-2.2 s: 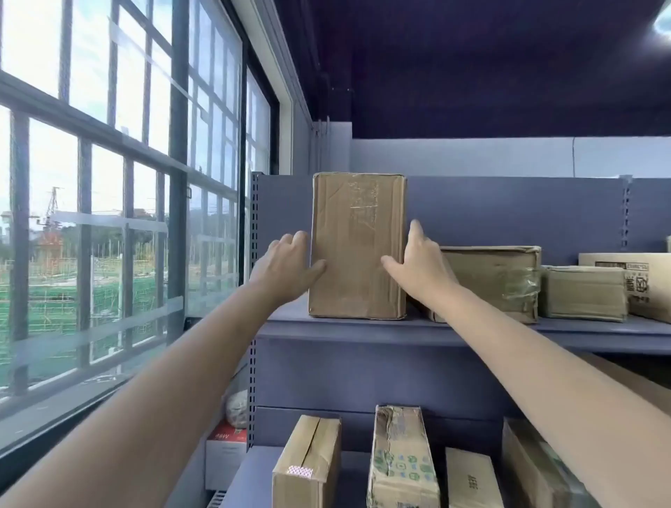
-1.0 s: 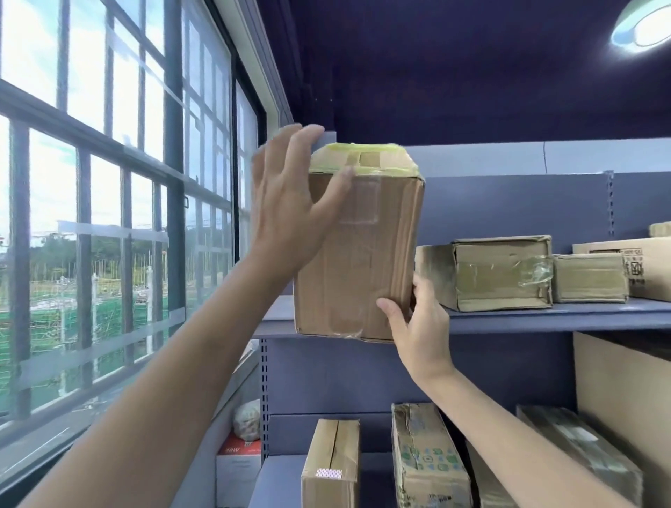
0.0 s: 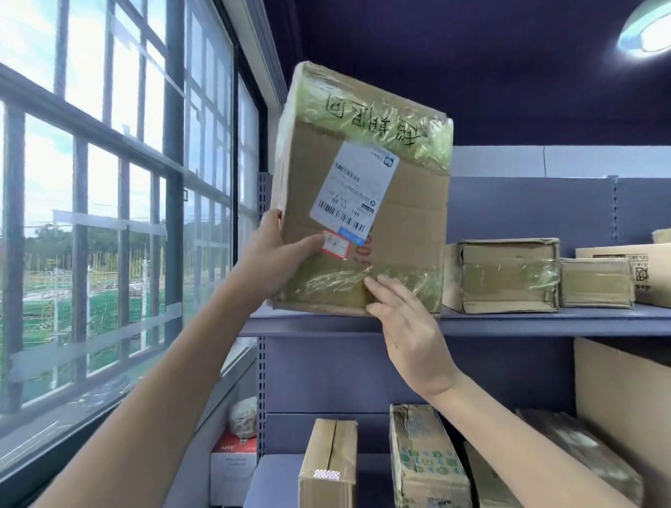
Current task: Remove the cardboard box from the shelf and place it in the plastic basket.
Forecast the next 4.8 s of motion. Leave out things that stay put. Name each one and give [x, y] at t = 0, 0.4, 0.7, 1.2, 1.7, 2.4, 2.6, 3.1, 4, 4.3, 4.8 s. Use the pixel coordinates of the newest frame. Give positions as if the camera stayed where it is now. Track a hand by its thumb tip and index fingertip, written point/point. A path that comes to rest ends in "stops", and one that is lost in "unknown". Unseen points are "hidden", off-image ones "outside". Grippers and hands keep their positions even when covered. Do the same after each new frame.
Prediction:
cardboard box with yellow-green tape: [362, 194] [343, 210] [341, 212] [388, 168] [493, 148] hidden hidden hidden hidden hidden hidden
left hand: [325, 232]/[305, 219] [294, 243]/[279, 231] [296, 249]/[286, 243] [333, 224]/[314, 216] [407, 228]/[374, 209] unknown
right hand: [381, 300]/[370, 302] [389, 270]/[431, 237] [389, 277]/[402, 258] [436, 259]/[473, 222] [569, 284]/[606, 228] outside unknown

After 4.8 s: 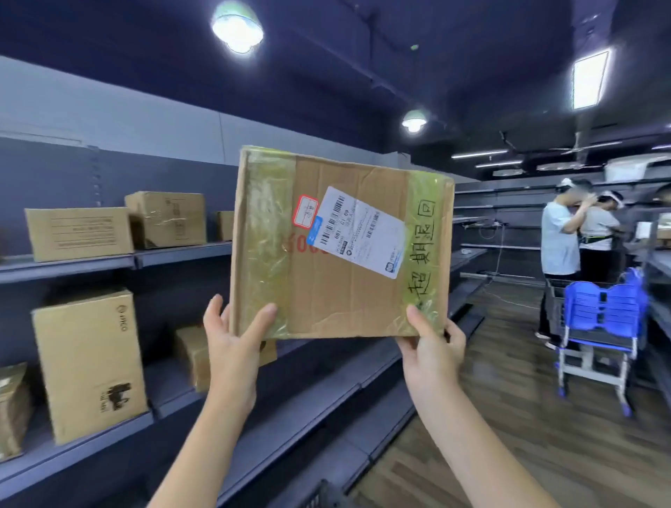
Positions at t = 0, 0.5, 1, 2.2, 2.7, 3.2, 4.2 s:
cardboard box with yellow-green tape: [343, 246] [344, 263] [310, 254] [306, 383] [285, 467] outside outside
left hand: [275, 300]/[219, 283] [272, 270]/[256, 263] [265, 250]/[225, 236] [296, 416]/[272, 398] [272, 494]/[238, 481] outside outside
right hand: [406, 307]/[430, 306] [403, 294]/[430, 270] [359, 284]/[377, 262] [334, 391]/[331, 373] [314, 464]/[311, 444] outside outside

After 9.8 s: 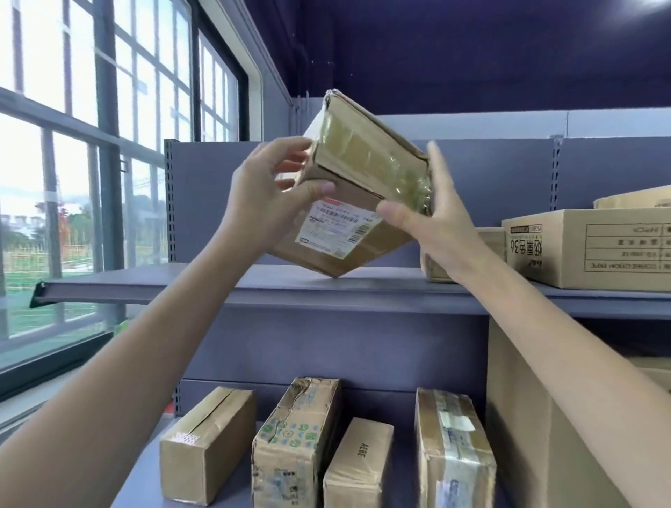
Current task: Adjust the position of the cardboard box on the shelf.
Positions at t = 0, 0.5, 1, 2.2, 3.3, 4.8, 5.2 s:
medium cardboard box with green and red label: [351, 189] [362, 188] [346, 207] [332, 196] [323, 196] [311, 232] [308, 232]
left hand: [336, 184]/[313, 141] [311, 190]/[289, 138] [300, 197]/[251, 173] [306, 212]/[260, 162] [266, 206]/[235, 191] [272, 248]/[249, 199] [271, 240]/[247, 195]
right hand: [370, 201]/[419, 144] [424, 201]/[423, 182] [435, 217]/[438, 210] [359, 253]/[385, 206] [386, 207]/[394, 172] [353, 254]/[371, 193] [349, 255]/[372, 199]

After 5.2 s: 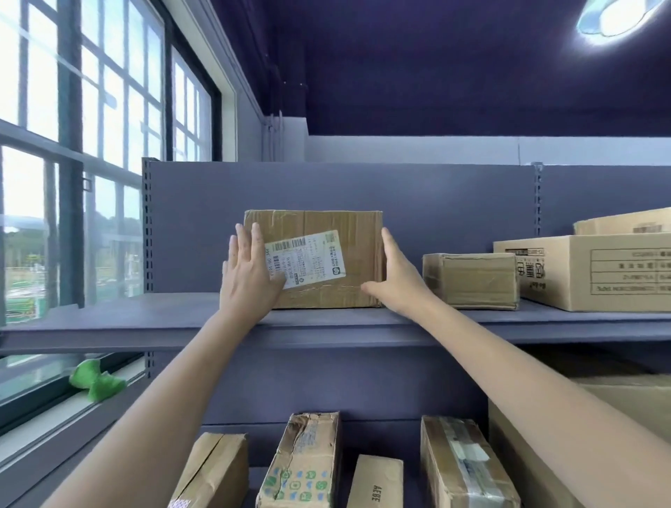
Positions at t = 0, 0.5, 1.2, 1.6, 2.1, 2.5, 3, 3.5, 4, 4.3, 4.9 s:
medium cardboard box with green and red label: [313, 259] [299, 259] stops
small cardboard box with blue and white label: [471, 281] [475, 279] [468, 261] [492, 243] [472, 248] [472, 251] [457, 260] [450, 259] [473, 245] [476, 275] [461, 275]
left hand: [277, 269]/[251, 221] [405, 264]/[385, 219] [482, 275]/[467, 260] [520, 233]/[518, 194] [445, 274]/[431, 241] [446, 260]/[430, 249] [454, 247]/[416, 205] [454, 234]/[427, 208] [423, 229]/[412, 238] [451, 253]/[417, 219] [444, 288]/[436, 231]
right hand: [362, 284]/[383, 225] [497, 268]/[507, 228] [504, 280]/[509, 244] [506, 260]/[537, 195] [542, 239]/[539, 249] [534, 252]/[538, 242] [503, 251]/[503, 216] [493, 296]/[489, 250] [478, 278]/[480, 263] [505, 263]/[522, 225] [475, 286]/[469, 231]

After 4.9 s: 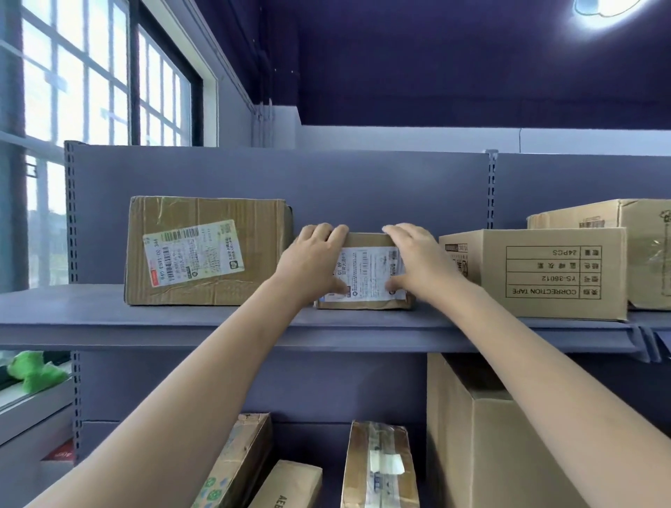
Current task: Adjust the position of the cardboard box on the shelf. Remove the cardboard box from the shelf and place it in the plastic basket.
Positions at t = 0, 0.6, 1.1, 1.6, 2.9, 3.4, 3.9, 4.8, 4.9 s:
small cardboard box with blue and white label: [364, 271] [365, 267] [369, 260] [415, 269] stops
printed correction tape carton: [537, 273] [537, 273] [537, 273] [549, 273] outside outside [646, 285] outside outside
left hand: [349, 286]/[345, 222] [348, 280]/[342, 226] [341, 283]/[339, 226] [487, 250]/[461, 205] [596, 209]/[508, 129] [624, 279]/[541, 234] [531, 239]/[435, 213] outside outside
right hand: [385, 284]/[384, 222] [383, 277]/[380, 232] [383, 266]/[385, 212] [602, 233]/[611, 198] outside outside outside outside outside

